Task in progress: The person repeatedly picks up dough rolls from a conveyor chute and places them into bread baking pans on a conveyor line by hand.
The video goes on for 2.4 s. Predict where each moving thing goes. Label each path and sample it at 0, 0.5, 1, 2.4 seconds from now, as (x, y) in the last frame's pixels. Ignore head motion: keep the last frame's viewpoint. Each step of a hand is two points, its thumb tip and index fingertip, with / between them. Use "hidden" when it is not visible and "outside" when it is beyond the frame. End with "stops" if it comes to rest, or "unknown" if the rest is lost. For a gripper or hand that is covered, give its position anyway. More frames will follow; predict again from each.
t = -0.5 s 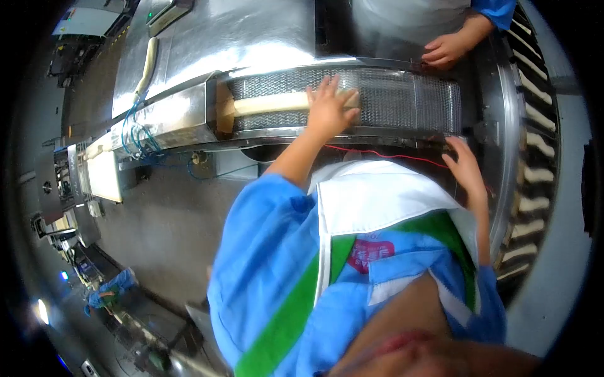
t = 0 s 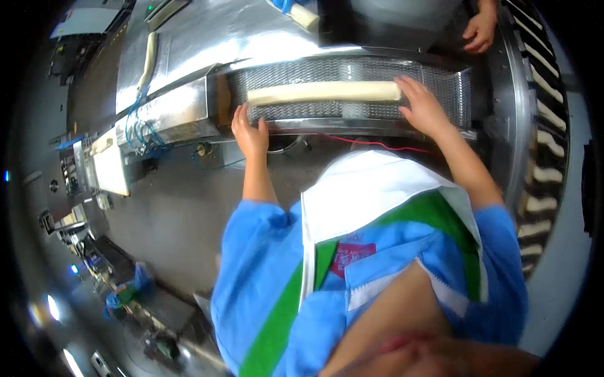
long pale dough roll: (324, 91) (348, 90) (381, 94) (327, 111)
long pale dough roll: hidden (247, 96) (247, 96) (328, 81)
left hand: (263, 119)/(248, 105) (291, 108)/(290, 85) (320, 104)/(320, 96) (251, 116)/(258, 107)
right hand: (405, 107)/(399, 80) (415, 112)/(412, 83) (449, 115)/(448, 98) (385, 120)/(377, 105)

